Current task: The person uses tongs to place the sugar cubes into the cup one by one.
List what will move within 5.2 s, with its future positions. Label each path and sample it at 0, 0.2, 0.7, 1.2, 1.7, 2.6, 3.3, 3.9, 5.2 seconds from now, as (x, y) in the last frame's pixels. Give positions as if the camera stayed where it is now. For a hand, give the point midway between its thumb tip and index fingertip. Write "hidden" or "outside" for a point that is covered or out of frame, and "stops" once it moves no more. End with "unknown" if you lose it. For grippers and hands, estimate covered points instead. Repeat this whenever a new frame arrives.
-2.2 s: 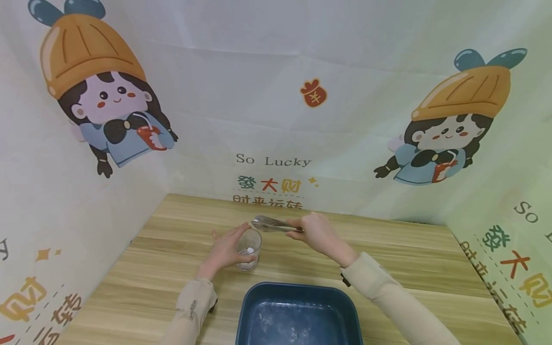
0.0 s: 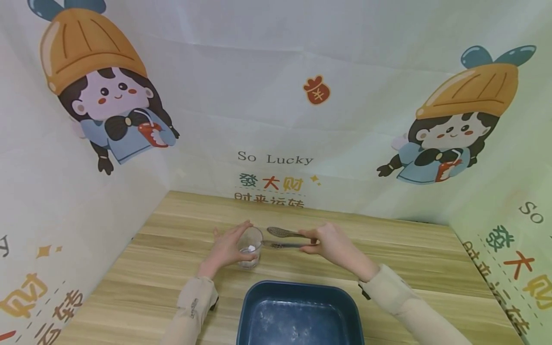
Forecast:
metal tongs: (291, 240) (297, 244) (311, 271) (315, 285) (313, 310) (296, 332) (288, 339) (288, 337) (296, 323)
right hand: (290, 236) (297, 240) (310, 264) (313, 277) (310, 298) (294, 321) (287, 333) (289, 330) (296, 311)

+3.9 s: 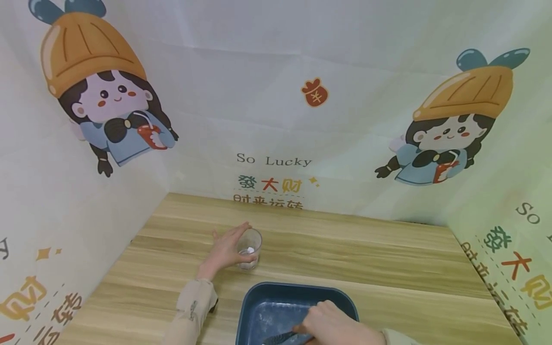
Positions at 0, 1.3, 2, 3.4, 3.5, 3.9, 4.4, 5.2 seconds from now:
metal tongs: (287, 338) (295, 325) (287, 325) (294, 319) (295, 318) (302, 309) (311, 294) (317, 267)
white sugar cube: hidden (269, 337) (268, 335) (271, 323) (273, 321) (280, 312) (287, 295) (294, 265)
right hand: (288, 332) (295, 312) (287, 312) (295, 308) (296, 306) (303, 300) (312, 285) (319, 261)

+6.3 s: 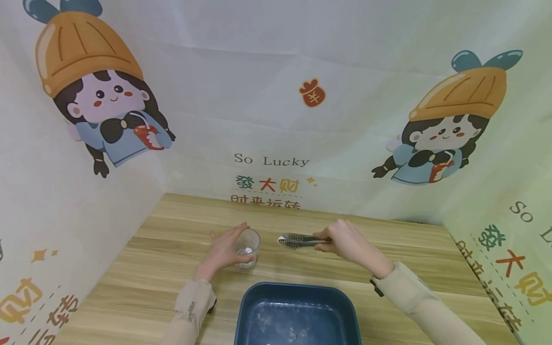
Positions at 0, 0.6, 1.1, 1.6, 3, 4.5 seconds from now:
metal tongs: (304, 241) (291, 233) (277, 231) (272, 232) (292, 239) (320, 283)
white sugar cube: (282, 239) (269, 231) (256, 229) (250, 232) (248, 250) hidden
right hand: (304, 238) (291, 230) (279, 229) (275, 230) (290, 236) (317, 276)

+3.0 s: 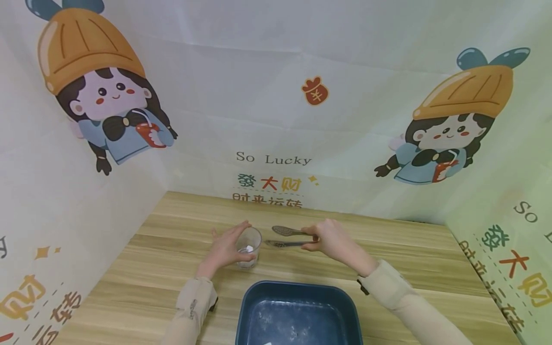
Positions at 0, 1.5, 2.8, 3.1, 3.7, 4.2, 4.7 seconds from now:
metal tongs: (293, 238) (322, 282) (296, 328) (292, 332) (288, 335) (288, 334) (290, 327)
white sugar cube: (268, 343) (268, 343) (268, 343) (268, 343) (268, 343) (268, 340) (269, 331)
right hand: (292, 235) (319, 275) (297, 315) (292, 319) (287, 322) (289, 321) (292, 317)

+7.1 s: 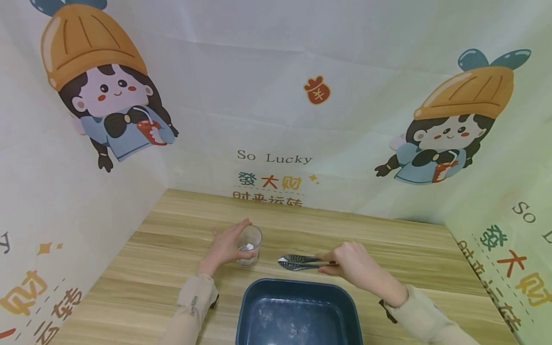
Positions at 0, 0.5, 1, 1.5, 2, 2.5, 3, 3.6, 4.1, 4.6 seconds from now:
metal tongs: (306, 262) (306, 247) (300, 236) (290, 226) (277, 223) (273, 227) (276, 227) (286, 235) (303, 240) (321, 253)
white sugar cube: (283, 260) (283, 244) (278, 233) (269, 223) (255, 221) (251, 225) (243, 248) stops
right hand: (307, 257) (307, 244) (301, 233) (292, 225) (279, 223) (274, 225) (276, 226) (285, 232) (302, 237) (319, 249)

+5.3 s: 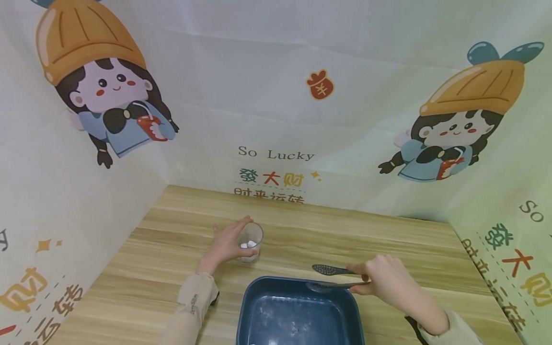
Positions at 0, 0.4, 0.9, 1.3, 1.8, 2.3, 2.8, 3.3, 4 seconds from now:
metal tongs: (338, 278) (334, 296) (318, 321) (302, 325) (278, 329) (271, 332) (269, 333) (270, 329) (286, 317)
white sugar cube: hidden outside outside outside (252, 344) (252, 342) (253, 341) (253, 335) (264, 321)
right hand: (336, 272) (330, 289) (318, 306) (303, 311) (281, 314) (274, 321) (273, 321) (274, 316) (287, 306)

